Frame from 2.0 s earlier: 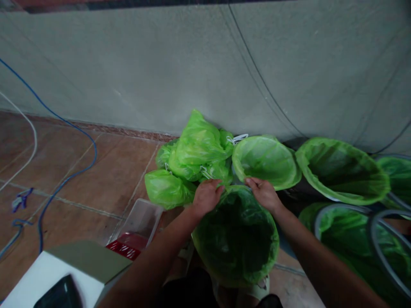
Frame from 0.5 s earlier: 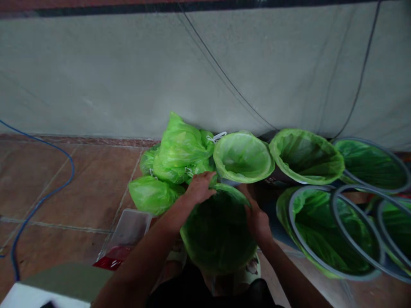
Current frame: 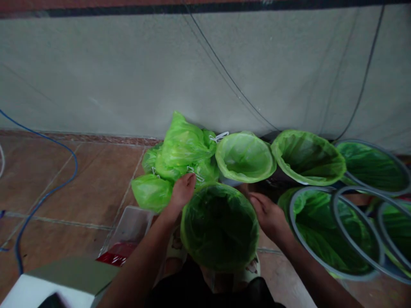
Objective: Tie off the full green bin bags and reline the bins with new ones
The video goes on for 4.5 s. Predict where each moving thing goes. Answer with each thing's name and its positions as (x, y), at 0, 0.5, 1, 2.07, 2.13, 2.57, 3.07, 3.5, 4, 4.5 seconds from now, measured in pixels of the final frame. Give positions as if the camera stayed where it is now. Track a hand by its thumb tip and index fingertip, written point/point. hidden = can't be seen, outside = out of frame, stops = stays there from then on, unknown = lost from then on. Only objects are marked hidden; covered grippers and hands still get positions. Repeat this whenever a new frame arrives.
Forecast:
grey plastic bin ring: (376, 233) (376, 233) (376, 233) (376, 233) (376, 233) (376, 233) outside outside (303, 307) (236, 239)
left hand: (195, 178)/(196, 178) (203, 192)/(205, 190) (200, 197)/(197, 185) (210, 187)/(212, 181) (208, 188)/(211, 181) (188, 203)/(178, 188) unknown
right hand: (251, 200)/(248, 196) (223, 189)/(219, 193) (235, 197)/(231, 191) (238, 192)/(236, 184) (239, 193)/(237, 185) (280, 213)/(283, 203) (355, 244)/(348, 237) (315, 292)/(292, 269) (308, 256)/(307, 237) (265, 229)/(263, 219)

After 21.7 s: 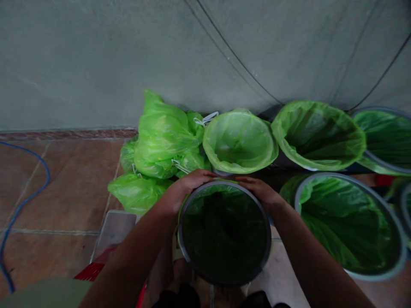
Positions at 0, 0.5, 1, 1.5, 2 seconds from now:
left hand: (217, 183)/(219, 179) (199, 191)/(201, 189) (181, 221)/(187, 215) (190, 277)/(196, 253) (200, 277)/(204, 266)
right hand: (238, 185)/(233, 180) (246, 191)/(242, 187) (271, 234)/(260, 220) (267, 289)/(250, 261) (246, 303)/(235, 275)

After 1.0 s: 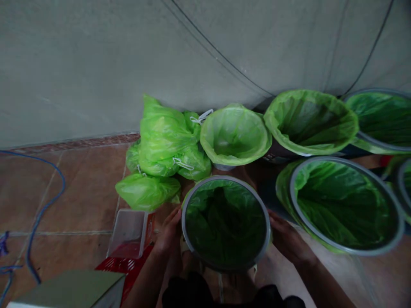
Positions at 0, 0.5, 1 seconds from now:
left hand: (184, 212)/(189, 207) (194, 260)/(200, 240) (204, 260)/(208, 252)
right hand: (268, 218)/(258, 207) (265, 266)/(249, 245) (246, 279)/(236, 257)

